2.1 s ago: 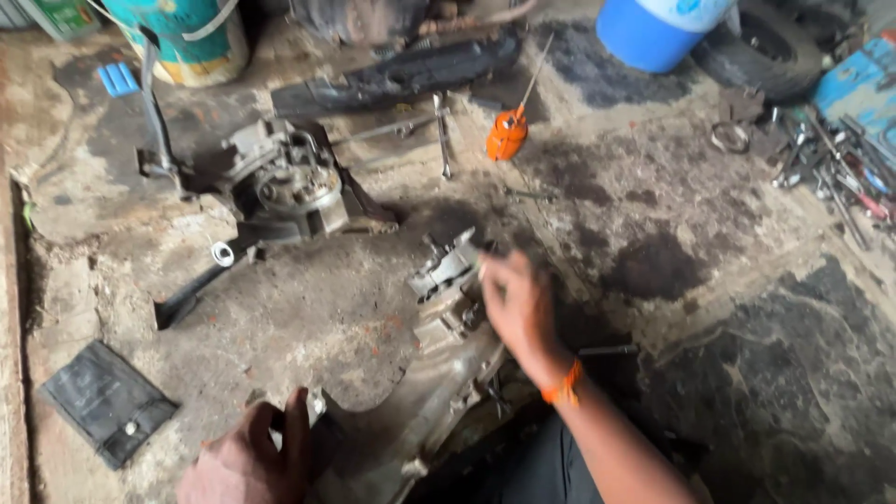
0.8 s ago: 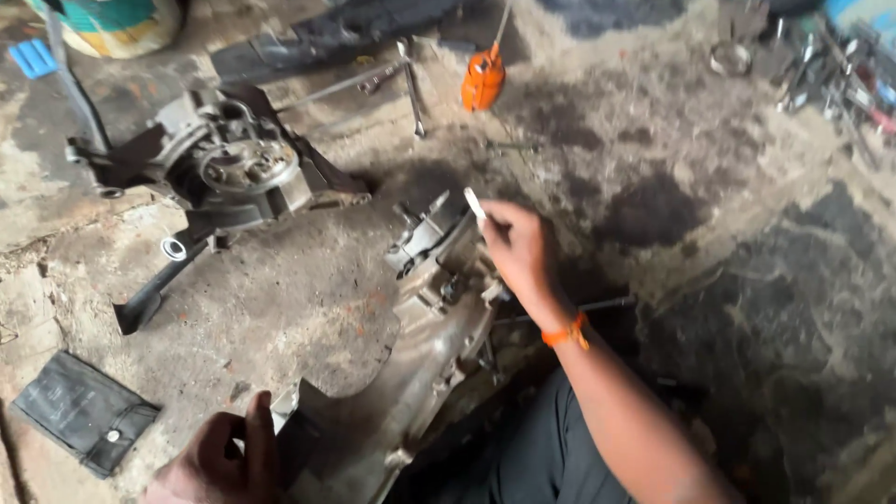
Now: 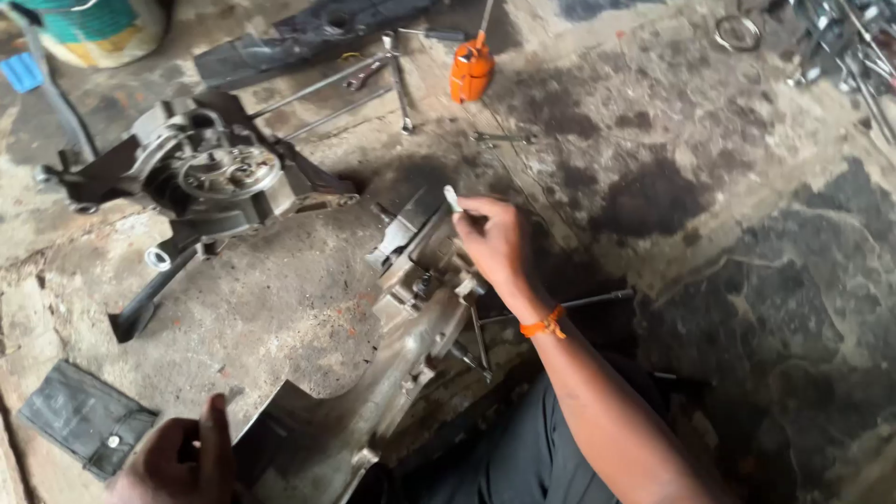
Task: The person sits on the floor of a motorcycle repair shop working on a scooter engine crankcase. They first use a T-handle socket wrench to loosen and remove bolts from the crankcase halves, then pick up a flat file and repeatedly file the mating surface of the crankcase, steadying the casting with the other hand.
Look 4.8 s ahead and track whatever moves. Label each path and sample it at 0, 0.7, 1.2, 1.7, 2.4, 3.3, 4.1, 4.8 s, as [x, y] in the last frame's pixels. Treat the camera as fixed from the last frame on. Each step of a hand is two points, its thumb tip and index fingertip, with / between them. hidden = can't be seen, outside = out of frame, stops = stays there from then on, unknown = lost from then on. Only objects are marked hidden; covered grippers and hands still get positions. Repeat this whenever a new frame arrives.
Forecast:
long flat metal file blade with green band: [454, 200] [453, 202] [444, 207] [435, 212] [437, 212] [483, 281] [490, 304] [498, 293]
left hand: [219, 404]/[208, 443] [195, 403]/[185, 442] [194, 399]/[187, 437] [192, 398]/[186, 435] [202, 396]/[195, 436] [183, 404]/[183, 445] [213, 409]/[201, 451] [212, 418]/[204, 443]
right hand: [458, 215]/[458, 201] [457, 218]/[455, 207] [450, 224]/[449, 210] [446, 229]/[442, 216] [447, 229]/[443, 216] [446, 209]/[445, 197] [458, 212]/[455, 196] [452, 210]/[447, 194]

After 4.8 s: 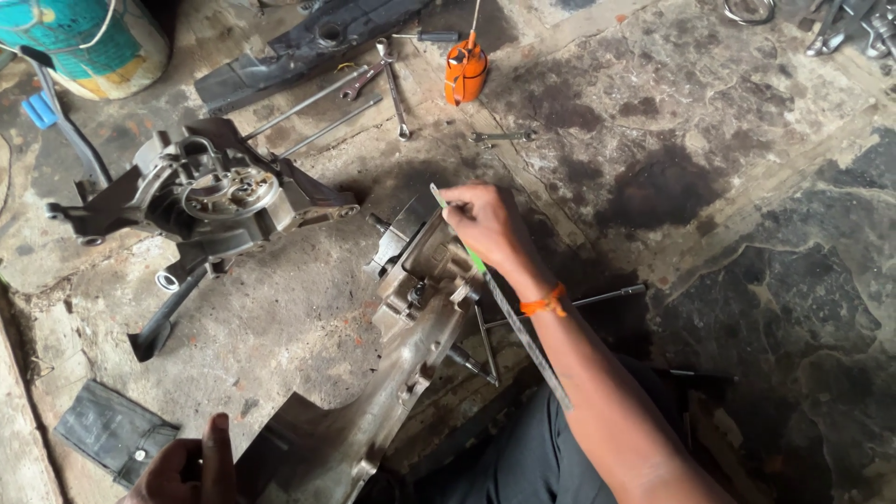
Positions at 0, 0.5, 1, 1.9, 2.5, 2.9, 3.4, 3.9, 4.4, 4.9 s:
long flat metal file blade with green band: [497, 294] [492, 306] [486, 299] [594, 209] [575, 172] [666, 128] [577, 246] [550, 275] [564, 263] [556, 227]
left hand: [222, 430]/[217, 454] [212, 423]/[208, 460] [220, 424]/[215, 457] [233, 415]/[225, 449] [230, 415]/[226, 451] [232, 416]/[225, 453] [231, 411]/[228, 440] [228, 422]/[230, 460] [227, 421]/[228, 458] [221, 425]/[221, 459]
right hand: [446, 211]/[440, 195] [445, 217]/[437, 199] [442, 223]/[436, 191] [643, 128]/[664, 90] [595, 119]/[597, 124] [646, 114]/[649, 108] [467, 218]/[466, 208] [451, 237]/[450, 228] [450, 242]/[443, 228] [470, 240]/[464, 229]

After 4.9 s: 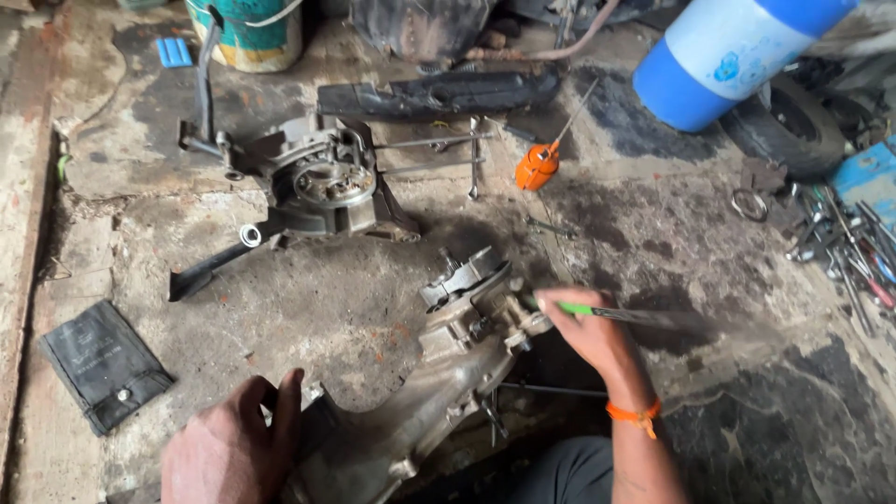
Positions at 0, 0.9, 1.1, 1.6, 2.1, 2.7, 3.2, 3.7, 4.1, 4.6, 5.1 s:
long flat metal file blade with green band: [623, 316] [604, 351] [603, 351] [632, 352] [662, 313] [654, 309] [649, 302] [655, 313] [653, 319] [639, 332] [629, 317]
right hand: [543, 302]/[539, 292] [532, 284]/[533, 279] [532, 287]/[530, 282] [534, 298]/[533, 285] [542, 301]/[542, 289] [525, 303]/[526, 295] [523, 307]/[522, 301] [524, 319]/[521, 307] [521, 316]/[519, 307] [518, 316]/[513, 310] [523, 315]/[521, 304]

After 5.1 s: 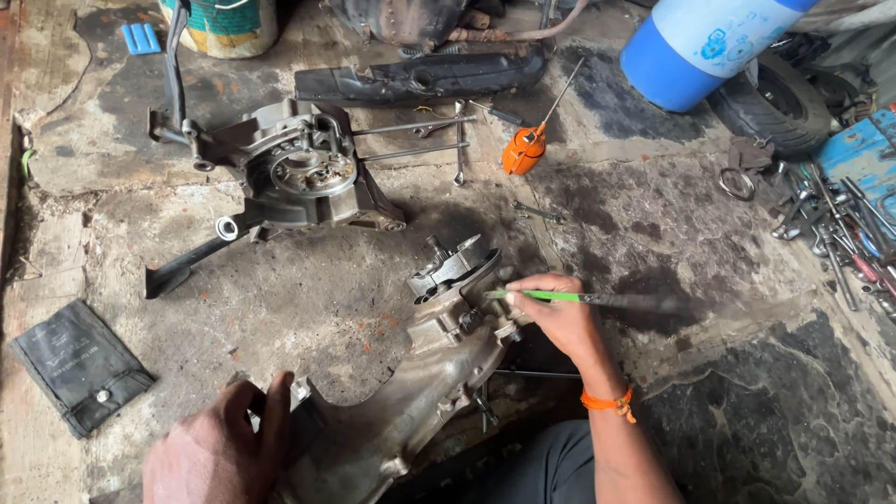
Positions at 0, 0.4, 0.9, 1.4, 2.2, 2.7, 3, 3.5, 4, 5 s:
long flat metal file blade with green band: [616, 301] [605, 264] [609, 256] [622, 257] [623, 269] [618, 283] [620, 288] [607, 265] [612, 246] [603, 256]
left hand: [284, 382]/[256, 417] [283, 383]/[255, 416] [265, 390]/[242, 423] [239, 394]/[213, 427] [258, 388]/[232, 422] [266, 387]/[241, 424] [268, 383]/[244, 420] [261, 381]/[239, 416] [253, 392]/[231, 426] [253, 391]/[227, 427]

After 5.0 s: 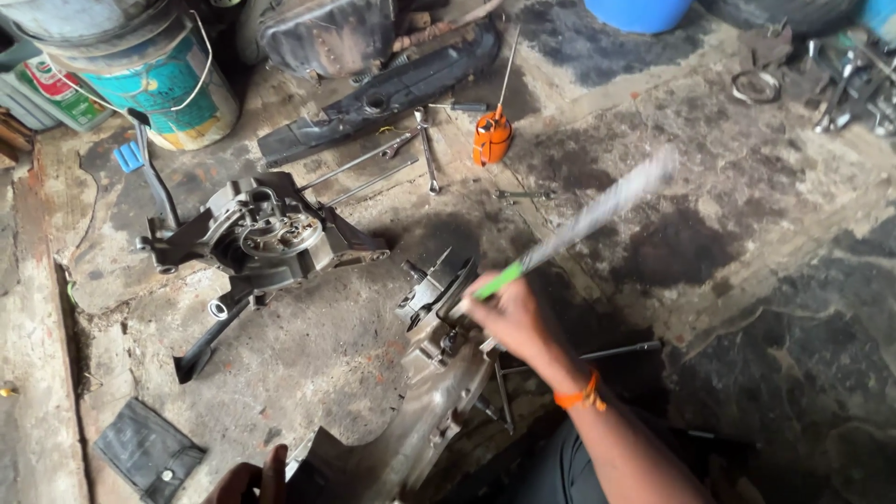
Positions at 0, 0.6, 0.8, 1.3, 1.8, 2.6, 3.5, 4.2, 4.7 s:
long flat metal file blade with green band: [564, 235] [562, 260] [545, 297] [558, 259] [555, 246] [569, 247] [556, 273] [583, 274] [571, 271]

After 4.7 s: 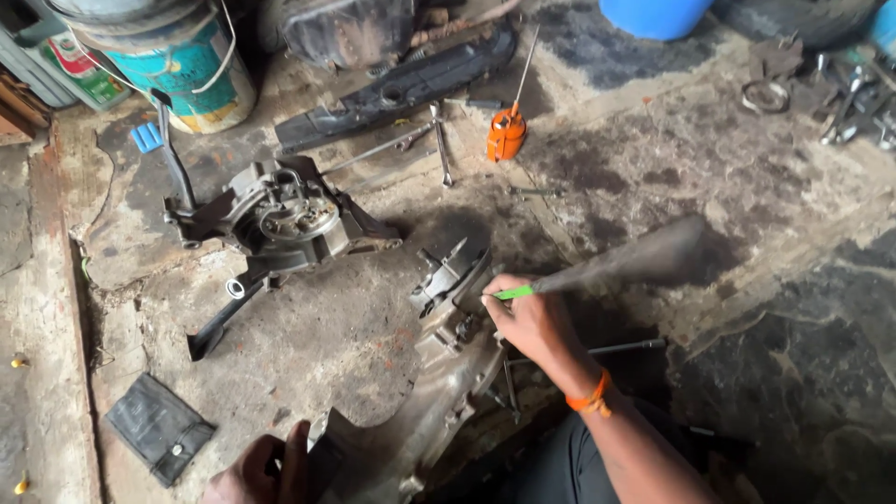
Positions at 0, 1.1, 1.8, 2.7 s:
long flat metal file blade with green band: [588, 270] [593, 225] [602, 226] [576, 230]

